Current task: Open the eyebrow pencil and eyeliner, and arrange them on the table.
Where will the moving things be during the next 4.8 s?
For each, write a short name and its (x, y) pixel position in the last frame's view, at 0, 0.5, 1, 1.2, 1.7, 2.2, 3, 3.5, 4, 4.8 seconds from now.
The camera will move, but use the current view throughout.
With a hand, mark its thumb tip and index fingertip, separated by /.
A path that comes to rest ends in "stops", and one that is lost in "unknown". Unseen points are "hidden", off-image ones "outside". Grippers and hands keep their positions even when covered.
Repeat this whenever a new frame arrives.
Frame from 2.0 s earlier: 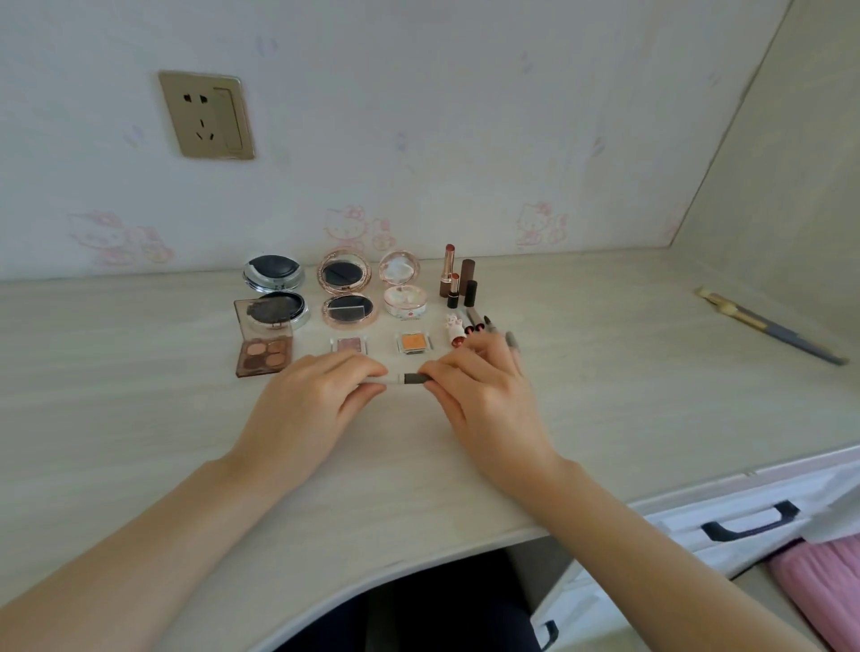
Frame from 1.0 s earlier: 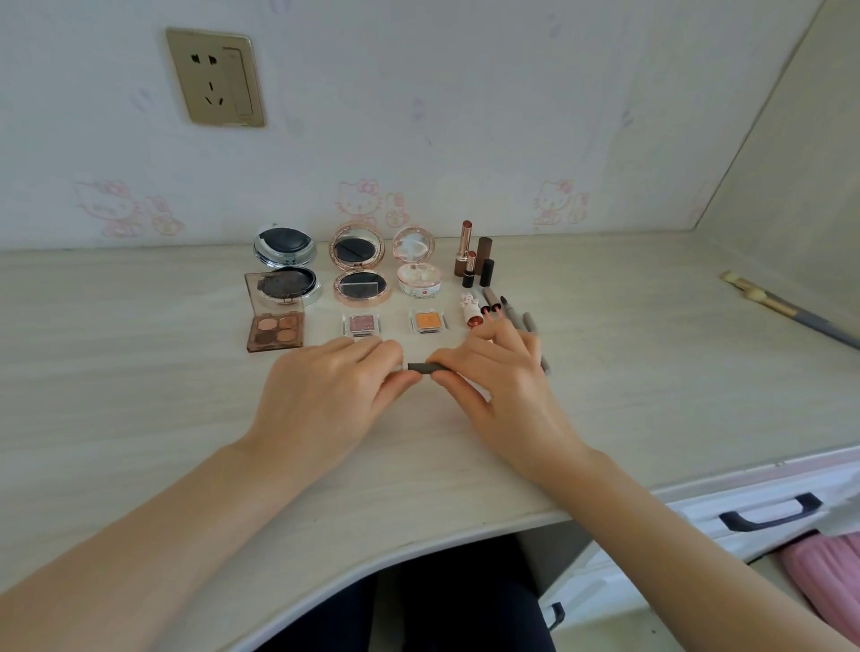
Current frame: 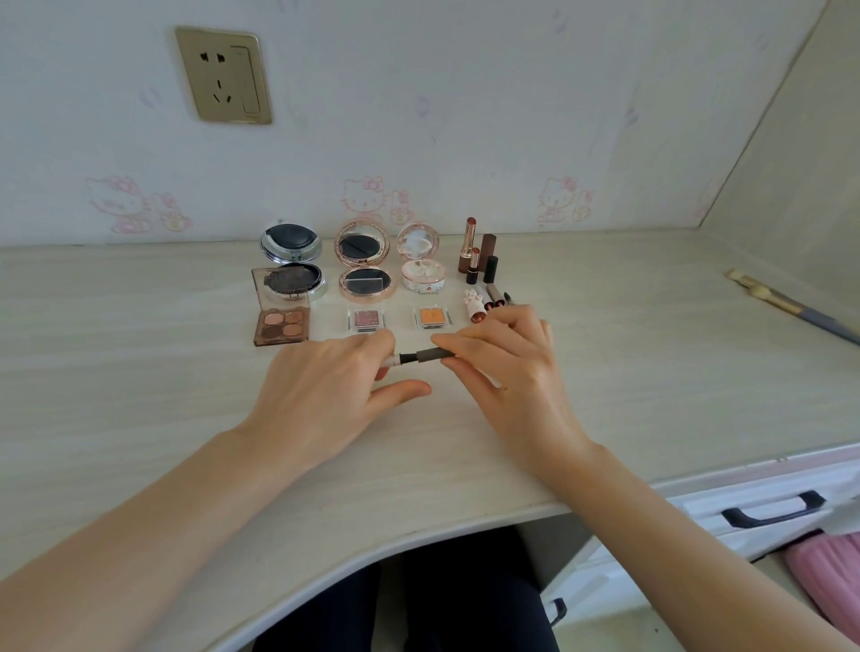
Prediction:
white eyeliner pen: (392, 360) (407, 328) (520, 315) (564, 311) (579, 324) (583, 342) (560, 310) hidden hidden (600, 287)
gray eyeliner cap: (433, 355) (476, 324) (557, 303) (574, 310) (579, 317) (573, 329) hidden hidden hidden (534, 315)
left hand: (430, 380)/(368, 378) (379, 341)/(399, 322) (509, 329)/(521, 334) (546, 331)/(562, 332) (611, 363)/(582, 304) (605, 360)/(578, 325) (567, 340)/(554, 326) (565, 332)/(556, 315) (610, 302)/(608, 296) (800, 306)/(813, 290)
right hand: (447, 351)/(442, 331) (486, 330)/(482, 304) (571, 306)/(558, 298) (589, 310)/(579, 301) (594, 319)/(574, 312) (589, 329)/(578, 331) (567, 318)/(544, 315) (572, 319)/(556, 295) (661, 308)/(649, 287) (834, 299)/(820, 290)

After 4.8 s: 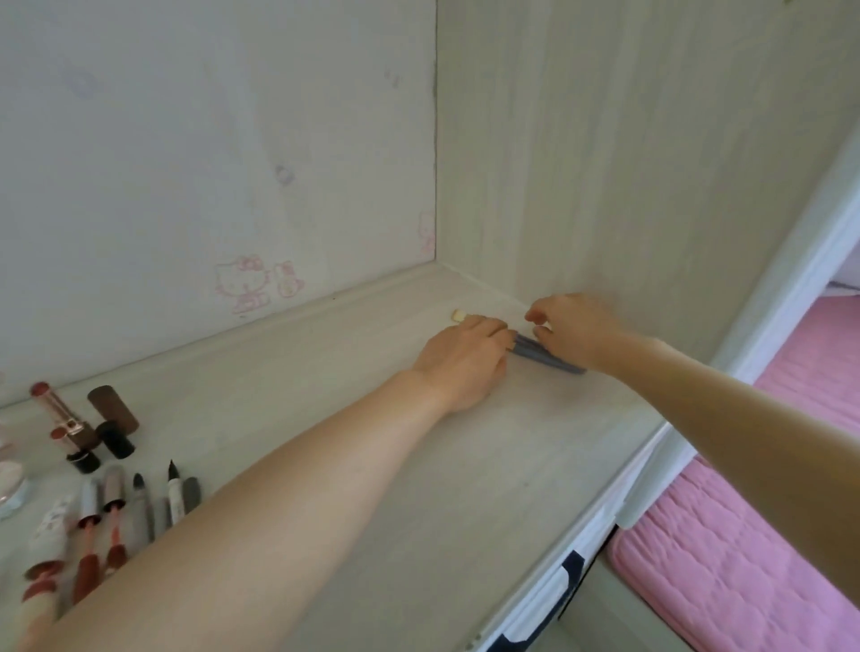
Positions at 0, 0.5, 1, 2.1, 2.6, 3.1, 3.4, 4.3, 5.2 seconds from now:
bunch of larger gray makeup brushes: (524, 348) (520, 359) (485, 365) (484, 332) (492, 339) (490, 333) (497, 390) (352, 380) outside
pair of thin gray makeup brushes: (531, 341) (538, 344) (550, 344) (541, 321) (542, 328) (543, 324) (544, 328) (486, 327) outside
left hand: (502, 352)/(512, 326) (511, 367)/(517, 338) (470, 355)/(480, 356) (461, 309)/(470, 315) (488, 327)/(490, 323) (487, 333)/(483, 328) (508, 386)/(499, 380) (377, 380)/(357, 381) outside
right hand: (536, 325)/(527, 315) (530, 333)/(526, 332) (543, 346)/(544, 340) (544, 321)/(546, 333) (536, 332)/(541, 331) (537, 332)/(544, 329) (542, 337)/(533, 334) (487, 327)/(457, 321) outside

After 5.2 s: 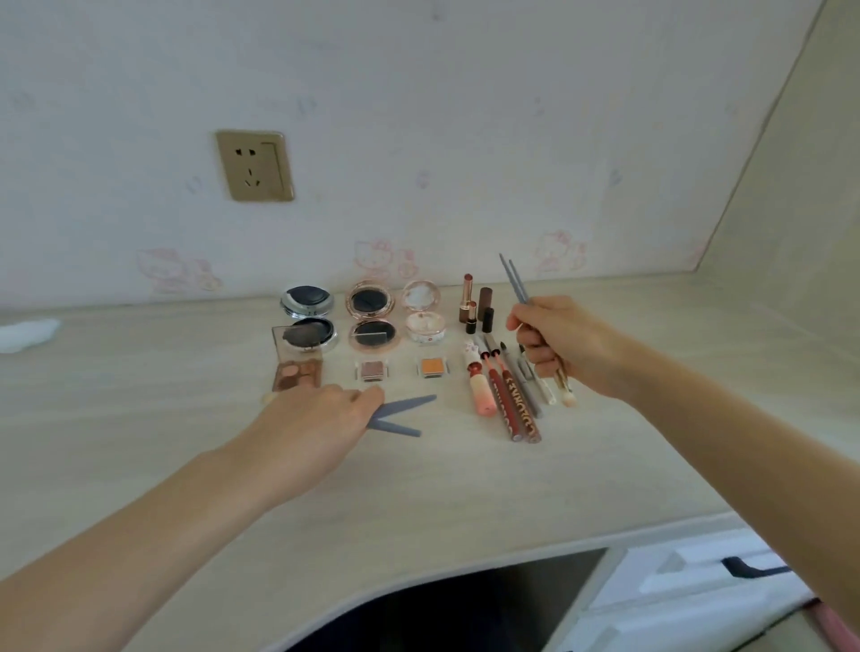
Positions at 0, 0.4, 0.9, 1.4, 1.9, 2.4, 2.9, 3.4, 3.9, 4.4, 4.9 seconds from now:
bunch of larger gray makeup brushes: (374, 415) (344, 441) (341, 455) (326, 463) (333, 457) (310, 458) (310, 458) (310, 458) (310, 458) (309, 457) (340, 437)
pair of thin gray makeup brushes: (536, 328) (440, 395) (426, 417) (424, 416) (416, 414) (407, 361) (381, 351) (325, 398) (320, 418) (346, 425) (374, 413)
left hand: (346, 415)/(369, 404) (299, 471)/(323, 447) (374, 446)/(346, 424) (326, 480)/(314, 462) (344, 453)/(358, 406) (387, 403)/(389, 384) (387, 381)/(385, 404) (321, 417)/(310, 415) (302, 423)/(296, 414) (315, 459)/(347, 421) (346, 437)/(371, 403)
right hand: (514, 315)/(511, 330) (404, 398)/(410, 405) (397, 425)/(393, 421) (394, 421)/(400, 424) (394, 432)/(400, 439) (388, 332)/(367, 360) (381, 315)/(356, 334) (381, 379)/(382, 377) (371, 399)/(366, 403) (387, 411)/(377, 408) (398, 429)/(389, 387)

